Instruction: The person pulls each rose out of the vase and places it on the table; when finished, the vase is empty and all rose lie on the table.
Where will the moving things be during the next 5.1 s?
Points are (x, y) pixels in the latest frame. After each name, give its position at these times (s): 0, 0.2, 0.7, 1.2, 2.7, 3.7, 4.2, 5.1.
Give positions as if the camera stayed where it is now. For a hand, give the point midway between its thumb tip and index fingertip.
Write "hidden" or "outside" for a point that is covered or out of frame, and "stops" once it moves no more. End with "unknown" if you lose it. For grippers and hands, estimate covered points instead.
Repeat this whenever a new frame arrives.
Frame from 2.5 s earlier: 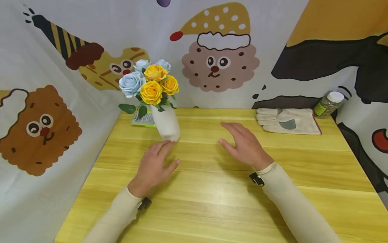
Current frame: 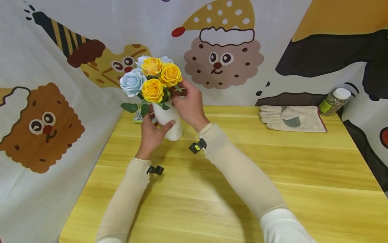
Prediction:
yellow rose: (171, 75) (177, 70) (194, 58) (229, 52) (219, 104) (191, 133) stops
right hand: (171, 85) (175, 80) (186, 72) (213, 63) (219, 118) (190, 146) (188, 145) (177, 127)

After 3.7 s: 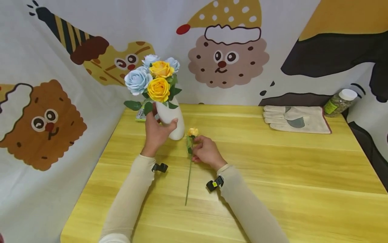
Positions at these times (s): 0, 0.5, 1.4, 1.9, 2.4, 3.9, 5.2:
yellow rose: (159, 90) (159, 90) (159, 90) (159, 90) (163, 88) (207, 59) (258, 71)
right hand: (193, 146) (191, 144) (181, 126) (165, 111) (164, 98) (194, 69) (245, 82)

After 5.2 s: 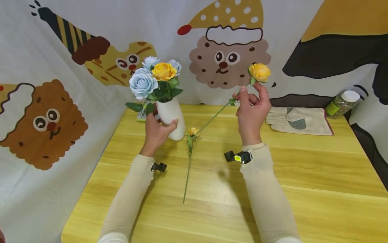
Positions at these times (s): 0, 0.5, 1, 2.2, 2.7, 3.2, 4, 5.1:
yellow rose: (259, 73) (232, 91) (216, 110) (203, 133) stops
right hand: (246, 83) (227, 103) (214, 121) (204, 146) (204, 139) (200, 125) (184, 104) (169, 91)

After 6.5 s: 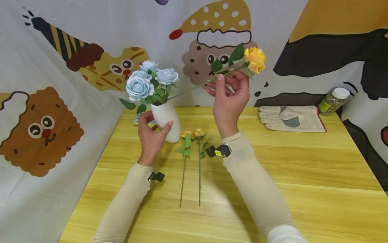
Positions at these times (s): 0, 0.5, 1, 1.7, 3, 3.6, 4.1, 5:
yellow rose: (255, 60) (263, 74) (243, 90) (218, 117) (212, 132) stops
right hand: (224, 72) (243, 85) (233, 104) (219, 130) (214, 145) (209, 128) (199, 114) (170, 96)

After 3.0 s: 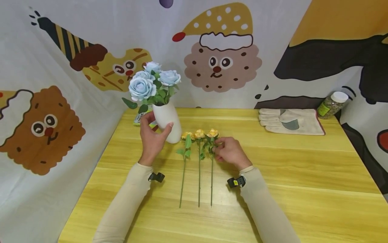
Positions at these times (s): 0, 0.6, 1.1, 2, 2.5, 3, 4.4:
light blue rose: (170, 78) (170, 78) (170, 78) (170, 78) (167, 80) (180, 72) (270, 75)
right hand: (214, 146) (210, 129) (200, 115) (172, 97) (169, 97) (175, 83) (247, 86)

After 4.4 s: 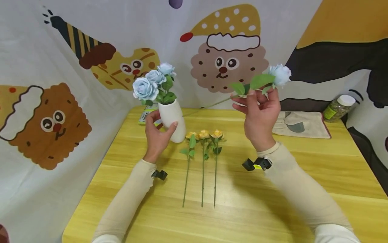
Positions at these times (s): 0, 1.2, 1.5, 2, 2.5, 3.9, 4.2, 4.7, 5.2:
light blue rose: (279, 75) (237, 125) (233, 132) (231, 136) stops
light blue rose: (145, 89) (145, 89) (145, 89) (145, 89) (145, 89) (145, 89) (145, 89) (146, 93) (155, 82)
right hand: (254, 86) (238, 139) (234, 145) (232, 149) (232, 147) (175, 109) (161, 101) (158, 101) (162, 99)

